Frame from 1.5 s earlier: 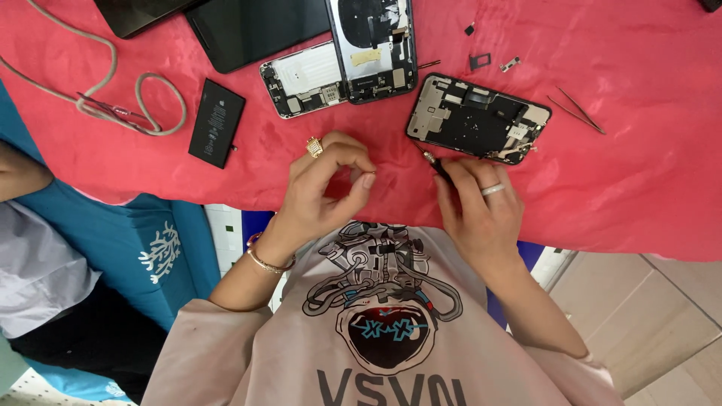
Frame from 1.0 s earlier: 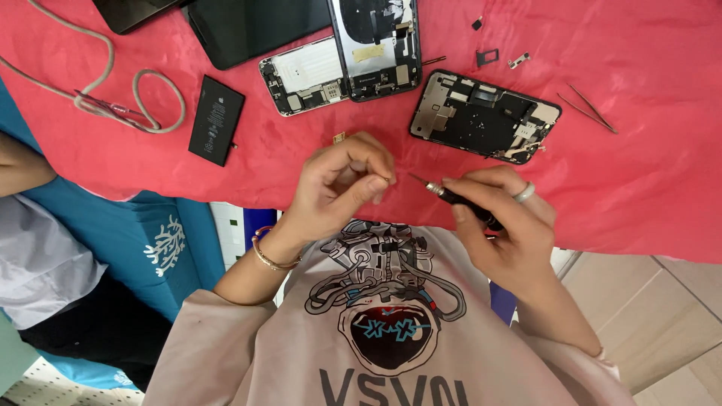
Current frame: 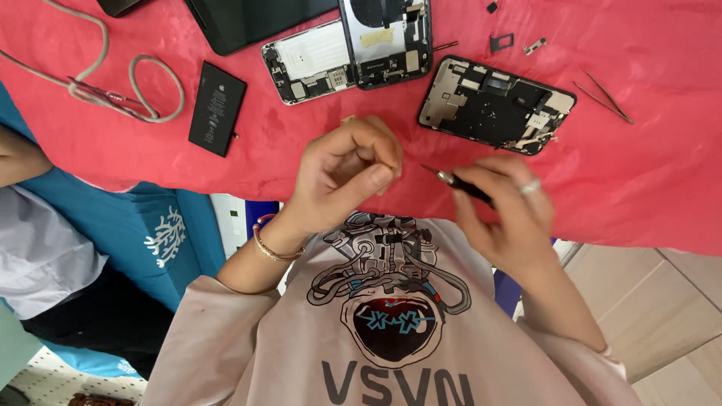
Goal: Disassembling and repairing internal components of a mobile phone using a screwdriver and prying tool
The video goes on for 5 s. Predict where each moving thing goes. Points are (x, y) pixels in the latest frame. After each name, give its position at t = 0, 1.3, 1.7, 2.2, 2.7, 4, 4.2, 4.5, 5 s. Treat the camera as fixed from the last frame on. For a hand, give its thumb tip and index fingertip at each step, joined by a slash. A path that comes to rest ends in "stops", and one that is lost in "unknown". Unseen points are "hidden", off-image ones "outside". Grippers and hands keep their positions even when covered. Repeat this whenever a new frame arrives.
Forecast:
black precision screwdriver: (465, 187) (467, 201) (466, 199) (466, 202) (452, 201) (443, 167) (441, 152) (453, 164) (453, 164)
metal tweezers: (606, 99) (606, 99) (606, 99) (606, 99) (606, 99) (606, 99) (606, 99) (612, 91) (547, 117)
left hand: (392, 171)/(395, 162) (410, 179)/(409, 175) (410, 177)/(410, 172) (412, 178)/(409, 173) (420, 184)/(414, 178) (401, 160)/(404, 154) (384, 146)/(387, 137) (405, 163)/(404, 162) (404, 162)/(406, 159)
right hand: (458, 184)/(457, 169) (473, 198)/(472, 183) (470, 196)/(468, 180) (455, 211)/(463, 179) (458, 208)/(450, 185) (452, 172)/(450, 156) (447, 166)/(449, 150) (609, 96)/(626, 71) (563, 154)/(565, 161)

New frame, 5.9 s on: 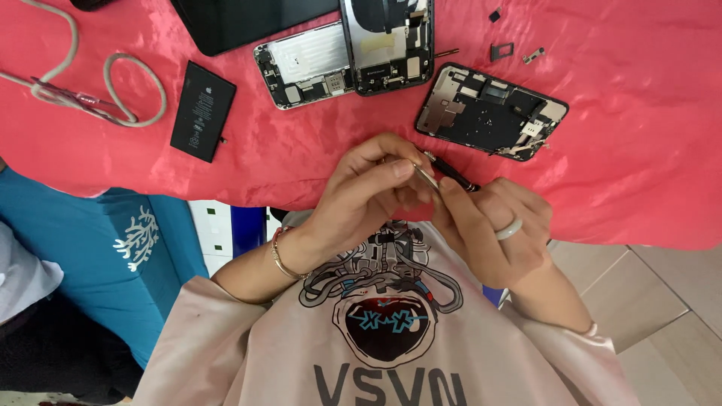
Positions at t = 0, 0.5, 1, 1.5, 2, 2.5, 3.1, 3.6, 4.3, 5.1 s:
metal tweezers: (430, 179) (427, 178) (434, 181) (497, 192) (459, 188) (449, 182) (449, 175) (452, 170) (428, 130) (402, 87)
left hand: (408, 165)/(420, 157) (404, 162)/(416, 156) (412, 169)/(421, 158) (424, 170)/(430, 166) (441, 177)/(443, 176) (434, 169)/(426, 172) (436, 167)/(429, 171) (426, 160)/(443, 162) (395, 102)/(387, 69) (395, 84)/(389, 63)
right hand: (455, 181)/(448, 181) (451, 185)/(440, 180) (456, 181)/(449, 182) (499, 194)/(511, 186) (462, 202)/(486, 190) (454, 196)/(470, 181) (455, 184)/(469, 176) (457, 178)/(473, 174) (416, 109)/(422, 87) (405, 100)/(411, 80)

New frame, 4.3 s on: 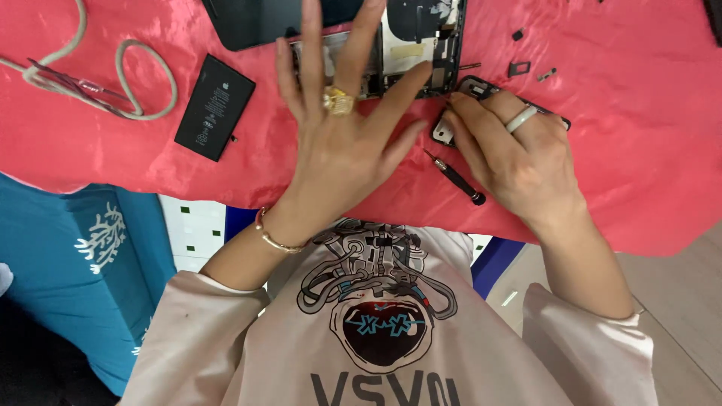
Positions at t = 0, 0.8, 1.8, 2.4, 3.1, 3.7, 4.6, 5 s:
metal tweezers: (461, 136) (432, 90) (433, 88) (435, 91) (433, 92) (447, 95) stops
left hand: (432, 106)/(428, 72) (429, 88)/(425, 66) (417, 71)/(424, 69) (421, 74)/(424, 71) (417, 73)/(426, 71) (421, 73)/(426, 75) (422, 72)/(425, 74) (433, 85)/(426, 65)
right hand: (451, 114)/(461, 93) (438, 105)/(448, 85) (439, 106)/(443, 79) (445, 104)/(451, 85) (440, 102)/(444, 83) (442, 103)/(443, 79) (448, 102)/(450, 88) (445, 99)/(440, 79)

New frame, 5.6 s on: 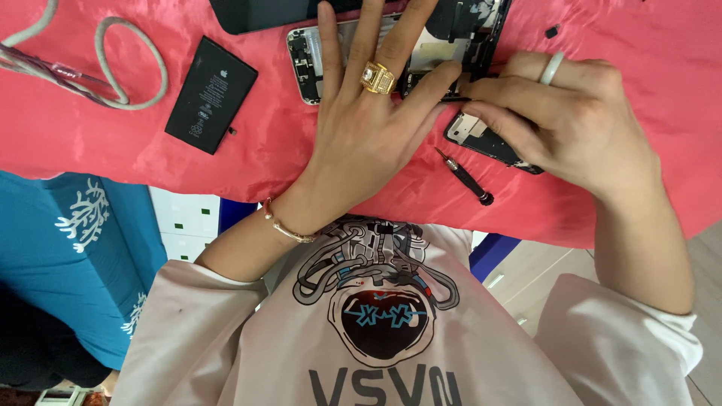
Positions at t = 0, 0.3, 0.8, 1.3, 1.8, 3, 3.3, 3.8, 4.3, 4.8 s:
metal tweezers: (466, 98) (476, 99) (479, 102) (491, 98) (481, 91) (580, 150) (578, 149) (555, 124) (492, 92) (480, 90)
dark opened phone chassis: (453, 39) (454, 41) (452, 41) (458, 37) (459, 32) (476, 33) (476, 33) (476, 33) (477, 22) (477, 21)
left hand: (454, 81)/(454, 68) (455, 76)/(457, 68) (458, 89)/(464, 56) (472, 77)/(482, 50) (478, 75)/(485, 39) (523, 151)/(526, 145) (522, 144)/(525, 143) (494, 109)/(496, 72) (473, 63)/(481, 41) (474, 55)/(484, 42)
right hand: (467, 110)/(471, 90) (480, 107)/(484, 89) (490, 108)/(493, 94) (502, 101)/(505, 91) (492, 89)/(501, 80) (554, 143)/(549, 131) (553, 139)/(551, 129) (544, 113)/(544, 115) (501, 100)/(503, 90) (485, 98)/(495, 82)

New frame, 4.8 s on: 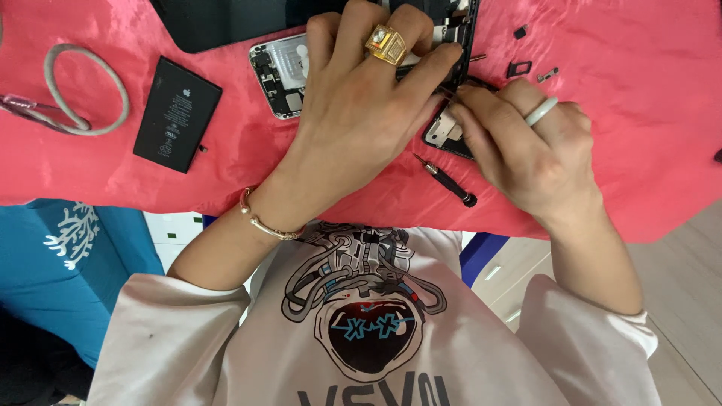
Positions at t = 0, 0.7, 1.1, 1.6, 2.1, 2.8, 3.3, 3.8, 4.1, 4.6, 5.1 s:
black precision screwdriver: (448, 182) (448, 182) (448, 182) (448, 182) (448, 182) (448, 182) (448, 182) (448, 182) (448, 182) (431, 175) (560, 115)
metal tweezers: (452, 97) (448, 92) (448, 91) (452, 90) (451, 89) (448, 89) (449, 89) (607, 69) (655, 91) stops
dark opened phone chassis: (440, 32) (442, 29) (443, 29) (443, 29) (442, 28) (440, 29) (441, 29) (446, 29) (466, 23) outside outside
left hand: (441, 65)/(449, 52) (441, 63)/(449, 51) (440, 61)/(452, 49) (440, 60)/(451, 46) (434, 57)/(448, 45) (435, 59)/(446, 47) (432, 58)/(447, 47) (445, 70)/(452, 51) (466, 73)/(475, 44) (506, 59)/(524, 21) (500, 55)/outside
right hand: (458, 105)/(467, 88) (452, 101)/(463, 83) (454, 101)/(463, 83) (458, 100)/(474, 81) (457, 99)/(471, 78) (452, 102)/(467, 77) (453, 99)/(467, 75) (611, 73)/(608, 66) (653, 96)/(662, 87) (438, 189)/(451, 180) (568, 120)/(587, 108)

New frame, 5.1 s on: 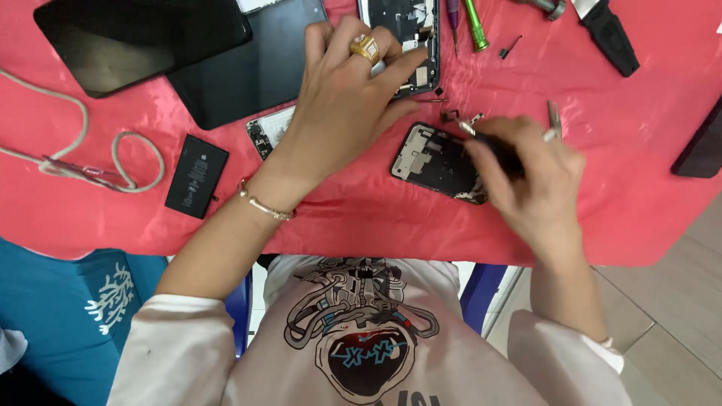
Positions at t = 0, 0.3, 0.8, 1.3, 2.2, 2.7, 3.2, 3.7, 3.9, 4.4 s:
black precision screwdriver: (487, 142) (466, 121) (459, 114) (459, 114) (462, 108) (460, 106) (460, 105) (453, 101) (447, 97) (446, 95)
dark opened phone chassis: (404, 34) (402, 33) (403, 37) (401, 38) (402, 41) (401, 43) (401, 46) (402, 50) (400, 52) (397, 55)
left hand: (420, 103)/(422, 52) (412, 93)/(411, 59) (410, 94)/(407, 57) (406, 92)/(401, 65) (409, 89)/(399, 63) (407, 84)/(399, 61) (409, 87)/(402, 58) (408, 89)/(401, 58) (410, 89)/(400, 60) (410, 91)/(394, 64)
right hand: (473, 141)/(483, 130) (449, 119)/(455, 105) (447, 110)/(444, 101) (445, 109)/(443, 100) (446, 102)/(447, 93) (443, 103)/(447, 94) (444, 103)/(445, 94) (439, 102)/(442, 90) (436, 99)/(445, 91) (437, 95)/(440, 86)

